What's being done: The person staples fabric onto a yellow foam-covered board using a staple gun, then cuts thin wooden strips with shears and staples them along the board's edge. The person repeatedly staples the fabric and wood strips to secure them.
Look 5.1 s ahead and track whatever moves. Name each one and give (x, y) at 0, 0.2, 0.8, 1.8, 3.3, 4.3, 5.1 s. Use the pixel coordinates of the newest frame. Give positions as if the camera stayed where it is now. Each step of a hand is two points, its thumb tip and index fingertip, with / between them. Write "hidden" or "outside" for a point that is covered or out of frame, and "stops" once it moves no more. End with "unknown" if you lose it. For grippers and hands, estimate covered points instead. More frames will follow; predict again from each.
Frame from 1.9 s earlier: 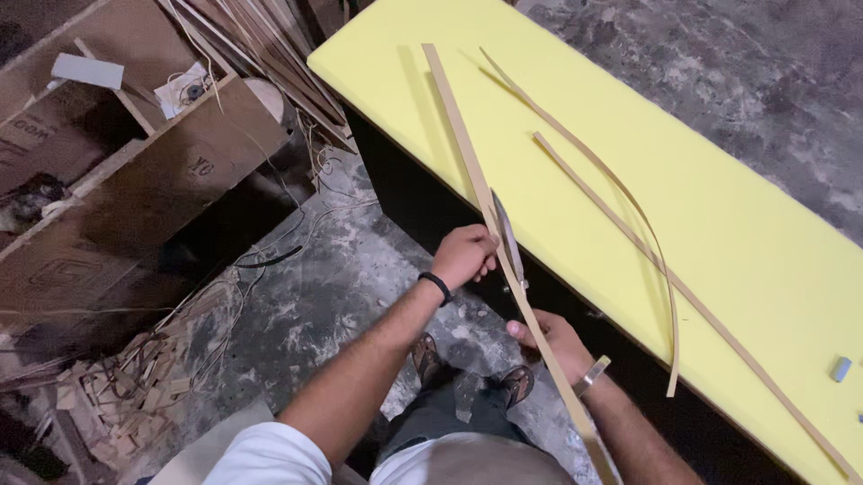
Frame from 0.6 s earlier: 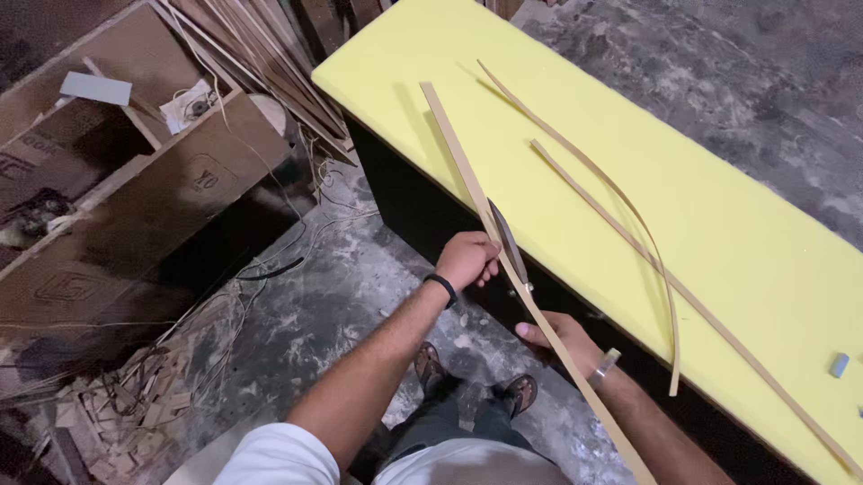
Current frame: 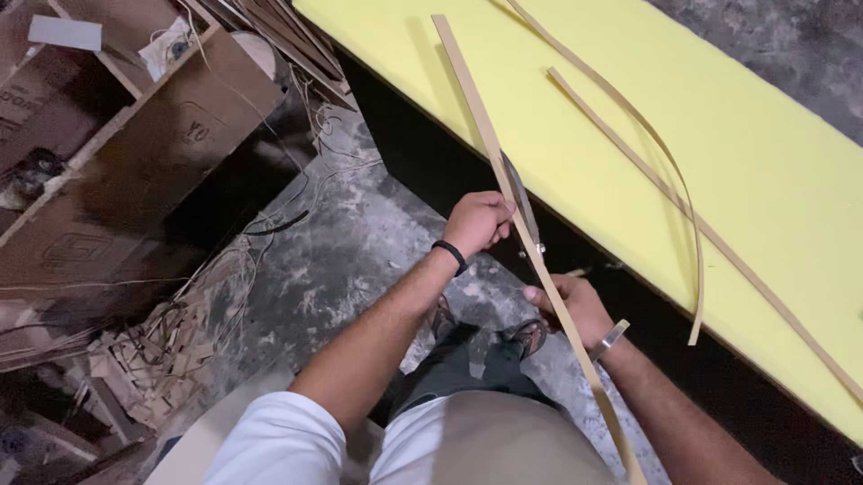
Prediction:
large metal shears: (534, 240) (528, 236) (532, 247) (534, 279) (520, 263) (525, 263) (515, 257)
long straight wooden strip: (546, 279) (540, 279) (545, 283) (537, 306) (539, 324) (548, 337) (542, 346)
left hand: (512, 206)/(511, 224) (514, 215)/(510, 232) (497, 198)/(496, 214) (507, 242)/(509, 256) (504, 241)/(501, 258) (489, 213)/(493, 228) (476, 191)/(481, 203)
right hand: (527, 290)/(538, 303) (517, 285)/(529, 296) (527, 298)/(535, 299) (524, 332)/(529, 333) (508, 317)/(518, 321) (511, 316)/(518, 327) (503, 313)/(510, 320)

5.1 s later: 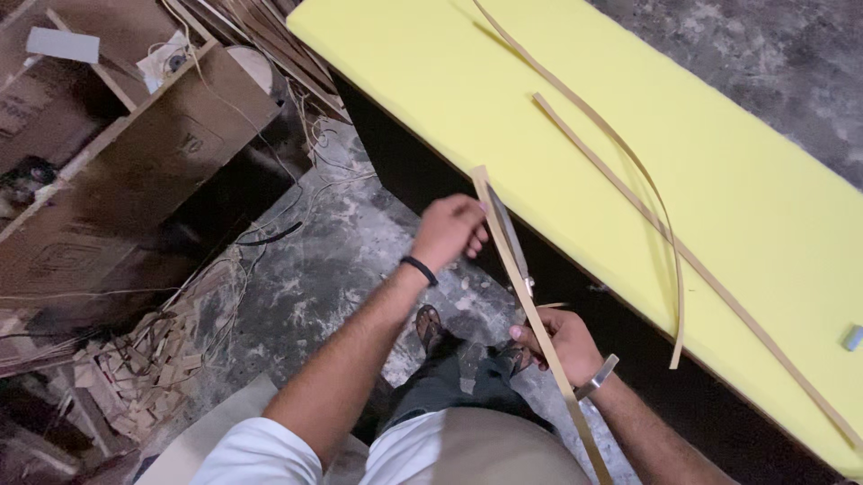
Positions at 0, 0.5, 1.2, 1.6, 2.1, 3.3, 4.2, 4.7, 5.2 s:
large metal shears: (526, 276) (537, 273) (501, 262) (482, 243) (459, 181) (537, 161) hidden hidden hidden
long straight wooden strip: (556, 366) (572, 381) (546, 389) (533, 379) (526, 334) (484, 271) outside outside outside
thin curved wooden strip: hidden hidden hidden hidden (466, 270) (399, 239) outside outside outside
left hand: (486, 212)/(491, 223) (507, 220)/(508, 236) (481, 230)/(483, 244) (457, 214)/(460, 229) (464, 186)/(475, 193) (351, 148)/(364, 152) outside outside outside
right hand: (515, 332)/(522, 338) (521, 329)/(527, 337) (491, 317)/(500, 328) (470, 304)/(483, 308) (454, 241)/(466, 256) (429, 233)/(440, 206) outside outside outside

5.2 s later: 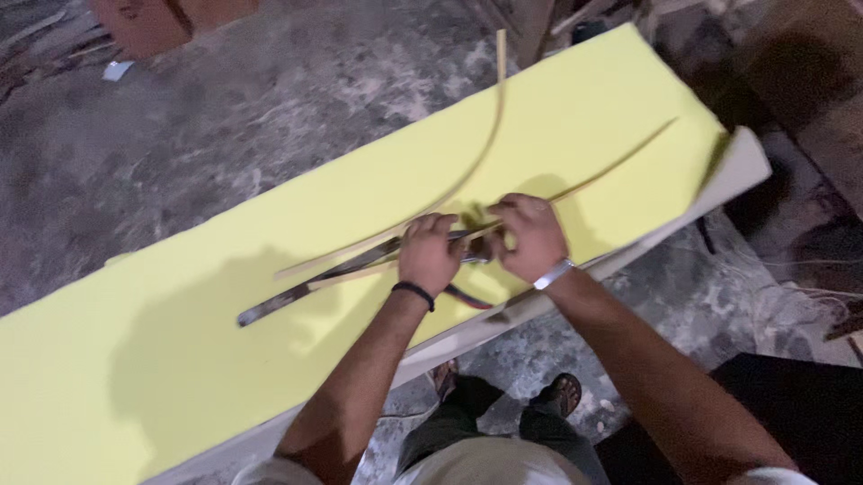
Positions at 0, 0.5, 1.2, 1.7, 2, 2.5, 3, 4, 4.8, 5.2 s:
long straight wooden strip: (506, 221) (468, 251) (566, 237) (496, 260) (505, 263) (563, 295) (660, 257) (790, 251) (749, 280) (749, 283)
metal staple gun with red handle: (465, 263) (465, 263) (465, 263) (576, 279) (707, 339) (835, 285) (859, 219) (852, 250) (843, 259) (841, 263)
grey fabric sheet: (398, 370) (366, 374) (383, 360) stops
left hand: (461, 242)/(450, 216) (499, 235)/(496, 221) (525, 228)/(524, 219) (500, 237)/(496, 226) (510, 236)/(510, 232) (577, 282)/(568, 281) (670, 230)/(674, 219) (687, 240)/(688, 241) (668, 252)/(663, 247) (667, 256)/(656, 256)
right hand: (498, 236)/(495, 211) (667, 225)/(680, 224) (476, 301)/(474, 276) (504, 318)/(505, 260) (636, 316)/(630, 297) (715, 265)/(731, 260) (699, 220)/(708, 218) (671, 299)/(678, 272) (683, 290)/(681, 260) (686, 295)/(682, 261)

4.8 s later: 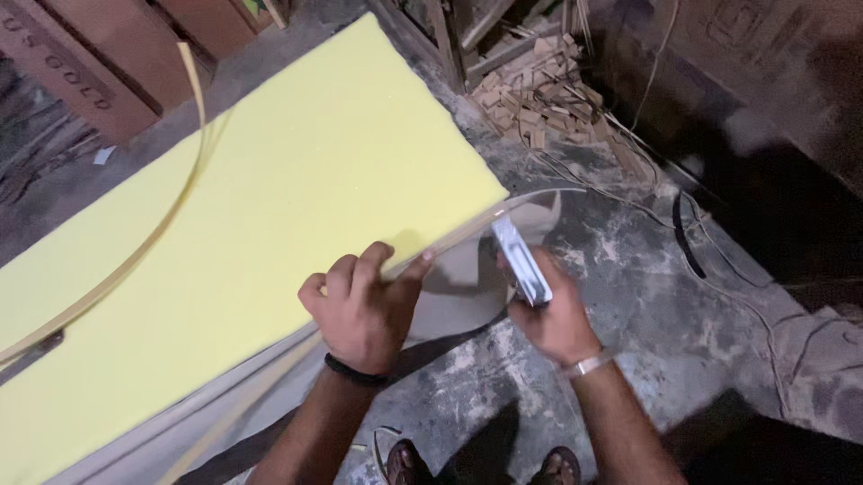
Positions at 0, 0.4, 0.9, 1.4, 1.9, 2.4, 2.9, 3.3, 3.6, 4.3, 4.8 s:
long straight wooden strip: (313, 341) (310, 344) (299, 362) (299, 362) (319, 346) (330, 336) (348, 318) (361, 305) (431, 247) stops
metal staple gun with red handle: (520, 261) (519, 263) (518, 278) (496, 288) (499, 284) (489, 287) (474, 287) (459, 295) (457, 292) (450, 289) (442, 295)
left hand: (432, 262)/(415, 257) (430, 269)/(407, 272) (402, 297)/(411, 283) (391, 302)/(395, 290) (370, 310)/(379, 297) (365, 311)/(371, 296) (363, 311)/(369, 297) (360, 313)/(366, 301) (358, 313)/(354, 308) (340, 320)/(346, 306) (337, 324)/(345, 310)
right hand: (521, 300)/(507, 260) (526, 307)/(509, 260) (524, 320)/(509, 277) (507, 326)/(494, 284) (500, 318)/(485, 276) (491, 314)/(479, 274) (475, 312)/(465, 278) (455, 312)/(456, 294) (463, 322)/(452, 289) (451, 313)/(446, 292) (441, 311)/(437, 294)

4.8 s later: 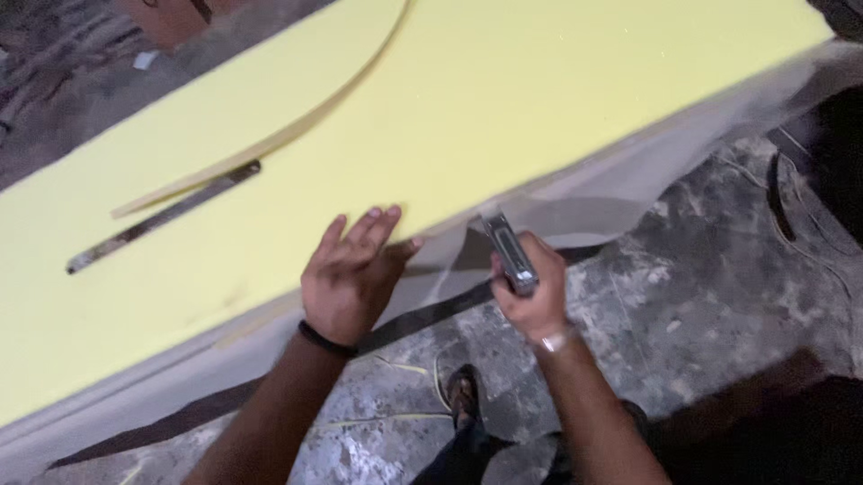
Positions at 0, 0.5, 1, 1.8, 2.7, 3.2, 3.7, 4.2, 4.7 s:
metal staple gun with red handle: (508, 251) (498, 253) (488, 268) (462, 263) (477, 270) (480, 253) (448, 263) (434, 265) (413, 279)
left hand: (405, 255)/(416, 242) (398, 256)/(410, 247) (383, 270)/(389, 258) (383, 269)/(376, 268) (354, 273)/(367, 259) (354, 269)/(359, 255) (343, 273)/(348, 260) (345, 270)/(342, 264) (342, 275)/(335, 268)
right hand: (503, 267)/(503, 249) (494, 279)/(497, 256) (483, 289)/(488, 263) (468, 300)/(467, 261) (473, 297)/(467, 263) (468, 285)/(464, 253) (442, 290)/(440, 268) (431, 282)/(433, 275) (409, 306)/(406, 274)

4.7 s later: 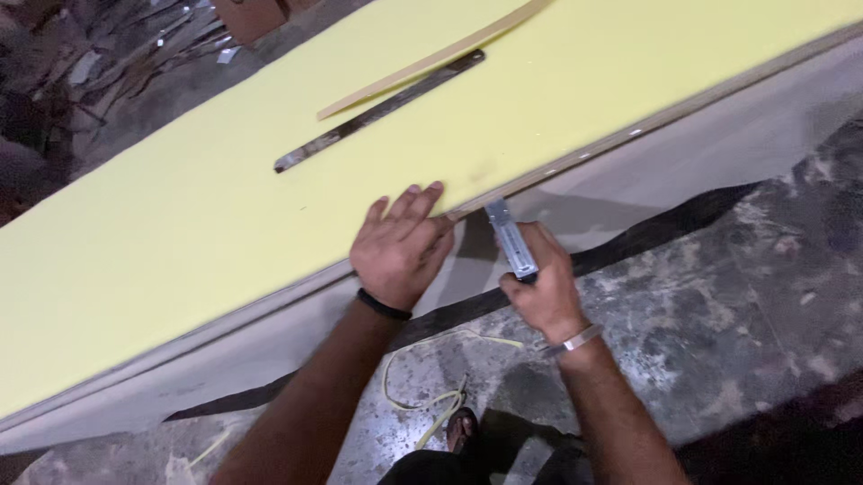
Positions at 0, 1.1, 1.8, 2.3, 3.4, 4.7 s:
thin curved wooden strip: (512, 18) (512, 18) (512, 18) (512, 18) (432, 125) (217, 271)
metal staple gun with red handle: (511, 241) (489, 252) (510, 264) (543, 133) (561, 131) (561, 131)
left hand: (450, 230)/(445, 222) (413, 243)/(420, 201) (423, 250)/(432, 196) (458, 228)/(461, 211) (272, 254)/(281, 241) (293, 270)/(299, 230)
right hand: (506, 270)/(505, 235) (493, 284)/(494, 244) (500, 297)/(521, 248) (481, 200)/(548, 137) (545, 95)/(531, 94) (468, 216)/(468, 218)

